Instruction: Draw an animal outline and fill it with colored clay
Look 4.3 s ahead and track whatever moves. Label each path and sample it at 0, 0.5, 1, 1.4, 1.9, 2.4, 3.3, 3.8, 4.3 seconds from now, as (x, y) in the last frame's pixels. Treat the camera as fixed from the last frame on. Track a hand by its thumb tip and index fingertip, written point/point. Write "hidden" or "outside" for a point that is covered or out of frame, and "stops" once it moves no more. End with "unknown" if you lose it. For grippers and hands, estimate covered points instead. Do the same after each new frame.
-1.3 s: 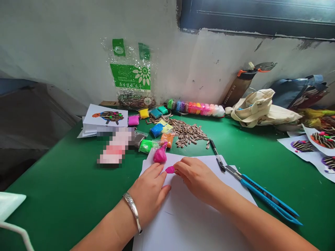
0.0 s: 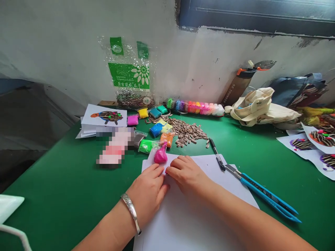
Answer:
left hand: (164, 183)/(168, 179) (166, 183)/(169, 179) (165, 183)/(167, 178) (165, 183)/(168, 179) (167, 183)/(170, 172) (168, 183)/(171, 169) stops
right hand: (170, 172)/(171, 176) (174, 171)/(172, 175) (173, 171)/(171, 176) (171, 171)/(171, 175) (184, 155)/(180, 158) stops

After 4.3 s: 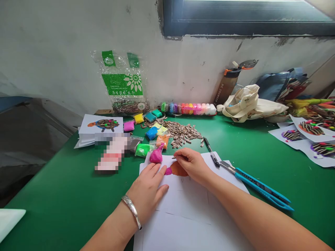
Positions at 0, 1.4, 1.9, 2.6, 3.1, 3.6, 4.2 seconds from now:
left hand: (164, 184)/(167, 169) (170, 188)/(172, 169) (171, 188)/(170, 168) (171, 186)/(171, 168) (167, 185)/(168, 168) stops
right hand: (179, 157)/(174, 159) (178, 157)/(174, 159) (179, 157)/(174, 159) (179, 157)/(173, 159) (179, 155)/(174, 157) (188, 145)/(185, 144) (183, 148)/(181, 149)

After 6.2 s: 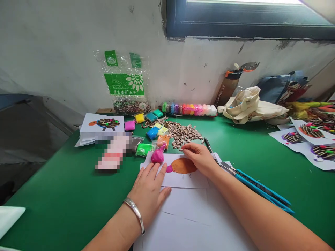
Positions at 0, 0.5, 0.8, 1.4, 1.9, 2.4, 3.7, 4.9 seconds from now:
left hand: (166, 186)/(166, 166) (167, 185)/(167, 166) (167, 185)/(168, 167) (168, 184)/(169, 165) (168, 185)/(169, 167) (168, 182)/(168, 169) (144, 166)/(153, 157) (165, 166)/(172, 166)
right hand: (184, 150)/(181, 151) (184, 150)/(181, 151) (184, 150)/(180, 151) (184, 151)/(180, 151) (186, 146)/(183, 146) (181, 152)/(178, 154) (181, 152)/(178, 153) (180, 154)/(175, 155)

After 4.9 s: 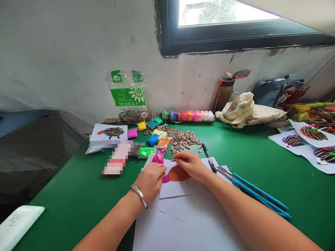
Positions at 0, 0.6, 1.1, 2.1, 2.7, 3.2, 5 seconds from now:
packet of black clay: (135, 150) (135, 150) (135, 150) (135, 150) (135, 150) (135, 150) (134, 142)
small white card with orange and pink clay animal: (177, 178) (175, 181) (177, 180) (171, 181) (171, 181) (172, 186) (172, 186)
left hand: (163, 171)/(170, 170) (162, 177)/(171, 176) (163, 177)/(171, 178) (158, 178)/(170, 178) (158, 178)/(170, 178) (158, 179)/(169, 176) (162, 177)/(169, 180)
right hand: (177, 159)/(173, 160) (180, 161)/(176, 163) (190, 159)/(186, 160) (171, 189)/(165, 182) (172, 193)/(166, 185) (175, 184)/(168, 179) (143, 135)/(142, 138)

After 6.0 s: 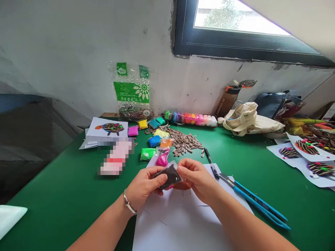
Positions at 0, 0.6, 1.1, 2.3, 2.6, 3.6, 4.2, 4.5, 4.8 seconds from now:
packet of black clay: (169, 177) (166, 177) (168, 183) (166, 178) (166, 179) (163, 176) stops
right hand: (177, 166)/(180, 172) (175, 171)/(180, 176) (182, 176)/(185, 183) (179, 172)/(181, 180) (176, 173)/(181, 179) (176, 174)/(172, 171) (173, 178)/(179, 182) (176, 171)/(175, 173) (174, 175)/(171, 169)

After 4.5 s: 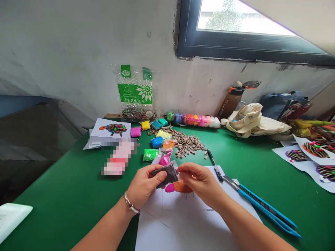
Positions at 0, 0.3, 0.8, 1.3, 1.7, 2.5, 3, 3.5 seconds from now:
right hand: (180, 172)/(178, 174) (177, 176)/(175, 170) (174, 177)/(176, 176) (174, 178)/(173, 176) (174, 182)/(178, 182) (175, 180)/(178, 183) (176, 179)/(177, 181) (178, 181)/(183, 180)

